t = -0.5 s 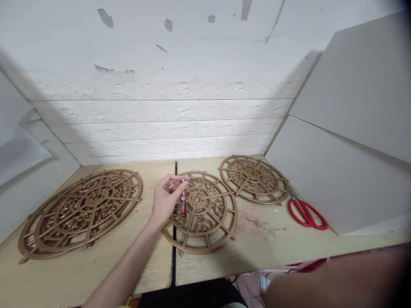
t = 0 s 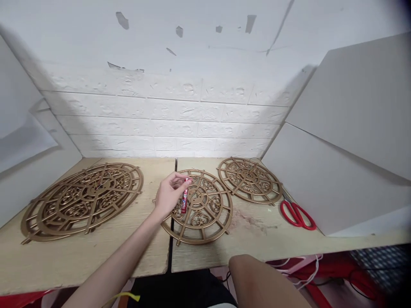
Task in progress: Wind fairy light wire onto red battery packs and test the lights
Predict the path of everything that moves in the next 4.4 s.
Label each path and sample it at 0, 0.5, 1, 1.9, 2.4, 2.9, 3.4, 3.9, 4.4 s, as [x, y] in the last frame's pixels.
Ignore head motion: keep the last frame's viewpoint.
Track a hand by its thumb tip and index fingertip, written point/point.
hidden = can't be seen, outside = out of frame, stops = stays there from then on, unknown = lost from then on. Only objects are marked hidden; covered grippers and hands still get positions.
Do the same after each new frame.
red battery pack: [185, 199] [185, 197] [186, 196] [184, 193] [186, 197] [192, 203] [192, 207] [193, 207] [191, 200]
thin fairy light wire: hidden hidden hidden hidden [202, 178] [200, 186] [201, 188] [202, 190] hidden
left hand: [192, 181]/[189, 178] [191, 179]/[188, 176] [190, 178]/[187, 175] [186, 175]/[181, 166] [194, 181]/[192, 178] [200, 188]/[198, 176] [202, 191]/[201, 183] [202, 192]/[202, 187] [196, 183]/[193, 180]

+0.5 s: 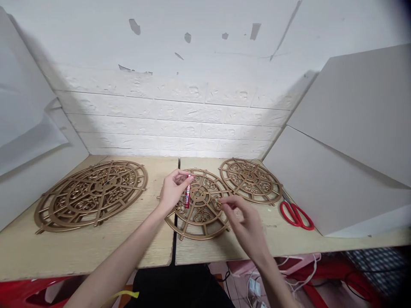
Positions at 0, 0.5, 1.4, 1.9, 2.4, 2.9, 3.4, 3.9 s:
red battery pack: [187, 195] [189, 194] [187, 191] [189, 195] [195, 201] [194, 205] [195, 205] [194, 199]
thin fairy light wire: hidden hidden hidden [205, 178] [202, 185] [203, 187] [204, 188] hidden
left hand: [194, 178]/[191, 176] [193, 177]/[190, 175] [189, 174]/[184, 166] [197, 180]/[195, 178] [202, 187]/[200, 175] [204, 189]/[203, 182] [204, 190]/[204, 186] [198, 182]/[195, 179]
right hand: [220, 202]/[215, 202] [198, 195]/[199, 196] [221, 170]/[221, 170] [212, 176]/[210, 176] [205, 184]/[204, 187] [204, 187]/[204, 189] [204, 188]/[205, 190] [219, 172]/[212, 168]

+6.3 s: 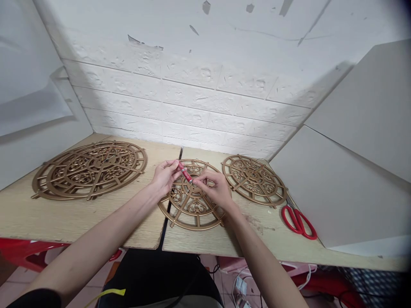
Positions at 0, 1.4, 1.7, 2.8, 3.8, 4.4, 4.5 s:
red battery pack: [186, 173] [184, 175] [184, 174] hidden hidden [161, 188] [163, 189]
left hand: [181, 161]/[177, 163] [182, 161]/[176, 163] [181, 161]/[175, 163] [188, 161]/[181, 161] [197, 186]/[196, 183] stops
right hand: [194, 181]/[194, 184] [188, 187]/[183, 178] [191, 185]/[183, 178] [209, 184]/[197, 186] [202, 183]/[198, 181] [201, 185]/[201, 185] [201, 186]/[202, 186]

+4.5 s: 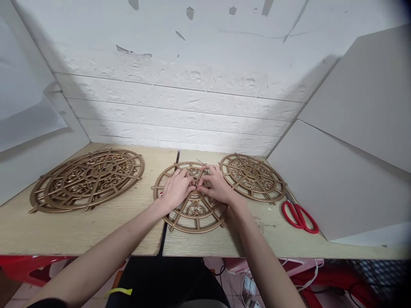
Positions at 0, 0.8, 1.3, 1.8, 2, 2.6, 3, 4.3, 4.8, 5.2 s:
red battery pack: [162, 193] hidden hidden hidden hidden hidden hidden [190, 189] stops
thin fairy light wire: [201, 163] [212, 161] [190, 158] [192, 160] [194, 161] [196, 163] [203, 164] [198, 173] stops
left hand: [194, 186]/[193, 185] [193, 178]/[193, 179] [192, 171]/[192, 173] [194, 173]/[194, 175] [195, 175]/[196, 176] [197, 178]/[197, 181] [199, 178]/[199, 180] [199, 177]/[193, 166] [199, 179]/[194, 170] [199, 179]/[194, 172]
right hand: [199, 188]/[200, 187] [202, 180]/[204, 183] [215, 166]/[220, 152] [200, 175]/[200, 170] [195, 175]/[195, 171] [199, 173]/[198, 173] [207, 167]/[206, 168] [200, 172]/[201, 180] stops

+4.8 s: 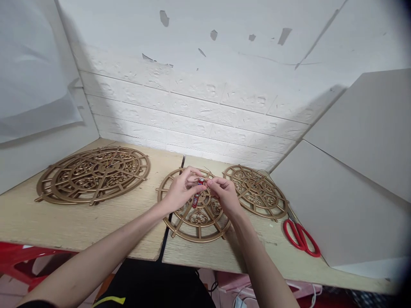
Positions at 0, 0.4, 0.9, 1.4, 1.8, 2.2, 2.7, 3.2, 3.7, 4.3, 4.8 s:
red battery pack: [196, 197] [197, 197] [195, 196] [192, 188] [188, 180] [188, 180] [189, 180] [189, 181] [189, 183] [188, 181] [191, 179]
thin fairy light wire: [205, 181] [206, 182] [207, 177] [207, 173] hidden hidden hidden hidden hidden hidden [202, 169]
left hand: [206, 187]/[202, 177] [206, 187]/[201, 180] [204, 183]/[199, 179] [196, 171]/[188, 170] [184, 169]/[180, 169] [184, 169]/[181, 169] [183, 170]/[183, 169] [183, 171]/[183, 170] [184, 171]/[181, 171] [186, 169]/[180, 169] [194, 172]/[187, 167]
right hand: [207, 180]/[208, 189] [208, 180]/[207, 188] [211, 178]/[208, 178] [222, 174]/[221, 169] [198, 188]/[197, 191] [197, 190]/[195, 193] [197, 189]/[196, 191] [197, 190]/[197, 194] [194, 192]/[189, 184] stops

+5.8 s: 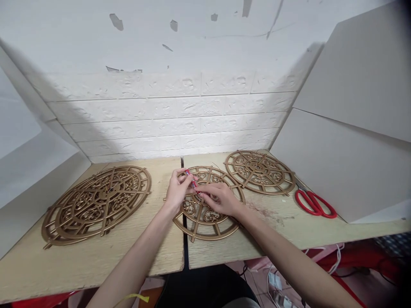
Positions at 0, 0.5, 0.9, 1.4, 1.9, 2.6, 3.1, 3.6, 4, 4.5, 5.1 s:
red battery pack: [192, 180] [194, 181] [194, 181] [195, 181] [188, 177] [193, 183] [197, 187] [199, 190] stops
left hand: [195, 173]/[188, 170] [196, 174]/[189, 171] [196, 175]/[190, 171] [196, 176]/[189, 171] [189, 172]/[178, 162] unknown
right hand: [202, 195]/[193, 191] [203, 195]/[195, 191] [202, 195]/[195, 190] [204, 192]/[198, 187] [212, 188]/[203, 186] [208, 184]/[206, 186] [225, 167]/[222, 165] [208, 156]/[207, 156] [205, 156]/[205, 153] [213, 152]/[211, 153] [313, 250]/[307, 241]

